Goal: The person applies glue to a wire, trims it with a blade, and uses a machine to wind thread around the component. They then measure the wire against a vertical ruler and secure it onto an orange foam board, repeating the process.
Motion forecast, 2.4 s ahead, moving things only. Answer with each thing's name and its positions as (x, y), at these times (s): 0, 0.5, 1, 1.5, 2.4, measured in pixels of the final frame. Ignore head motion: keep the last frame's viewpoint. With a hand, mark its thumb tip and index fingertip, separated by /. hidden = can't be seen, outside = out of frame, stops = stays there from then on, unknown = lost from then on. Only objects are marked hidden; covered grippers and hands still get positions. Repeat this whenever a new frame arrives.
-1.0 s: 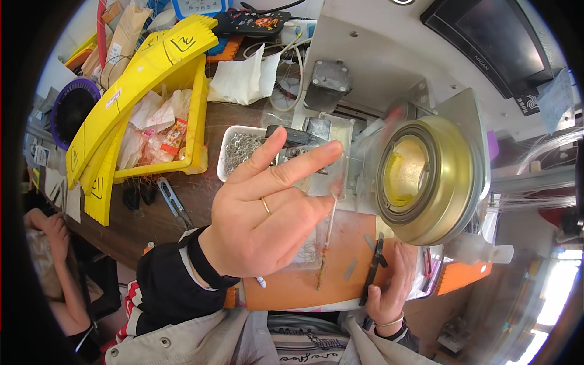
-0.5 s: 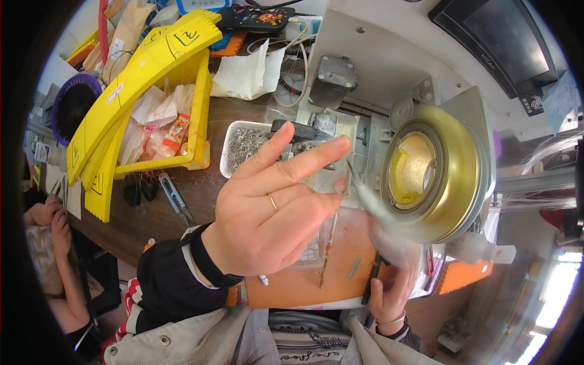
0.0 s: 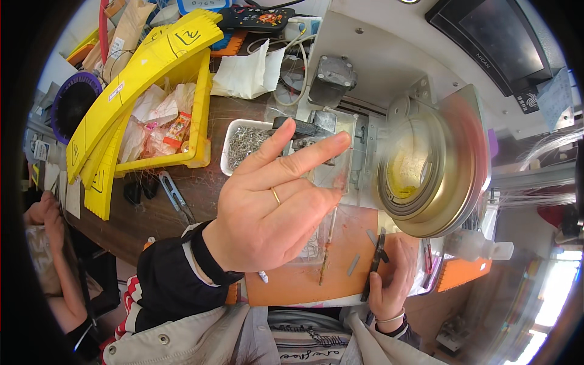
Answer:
left hand: (308, 199)/(324, 198) (312, 199)/(325, 200) (312, 202)/(324, 200) (314, 201)/(323, 201) (308, 175)/(319, 178)

